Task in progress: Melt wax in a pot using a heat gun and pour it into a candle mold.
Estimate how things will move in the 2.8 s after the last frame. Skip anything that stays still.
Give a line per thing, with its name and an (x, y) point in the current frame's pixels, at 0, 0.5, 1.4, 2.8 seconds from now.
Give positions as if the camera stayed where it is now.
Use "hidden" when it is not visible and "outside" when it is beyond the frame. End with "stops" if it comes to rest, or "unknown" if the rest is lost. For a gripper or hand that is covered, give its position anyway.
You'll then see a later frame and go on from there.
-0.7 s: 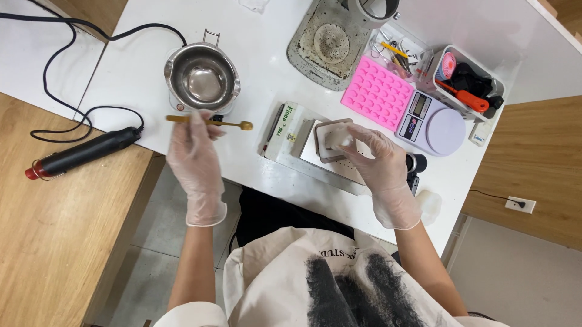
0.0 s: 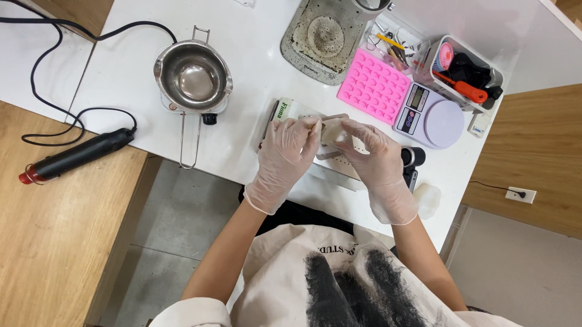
small gold long-handled spoon: (309, 127) (312, 127) (320, 132) (317, 133)

